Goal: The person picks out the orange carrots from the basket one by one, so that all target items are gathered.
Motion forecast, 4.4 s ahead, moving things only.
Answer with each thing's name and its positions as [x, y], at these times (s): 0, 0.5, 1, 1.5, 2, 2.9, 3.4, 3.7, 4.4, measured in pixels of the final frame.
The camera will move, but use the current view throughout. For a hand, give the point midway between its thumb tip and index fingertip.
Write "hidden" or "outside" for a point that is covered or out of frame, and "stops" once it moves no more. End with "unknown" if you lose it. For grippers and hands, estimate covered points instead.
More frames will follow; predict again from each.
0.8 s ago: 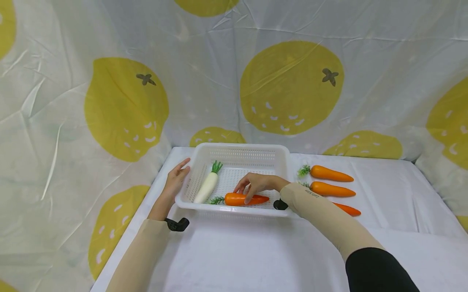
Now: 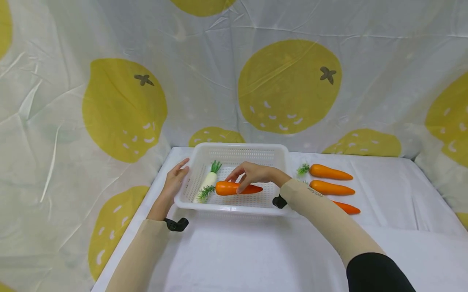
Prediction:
orange toy carrot: [234, 189] [239, 178] [260, 178] [288, 182] [319, 191] [339, 216] [338, 223] [336, 228] [334, 231]
right hand: [227, 188] [232, 178] [253, 177] [283, 181] [313, 189] [334, 215] [332, 222] [330, 225] [328, 229]

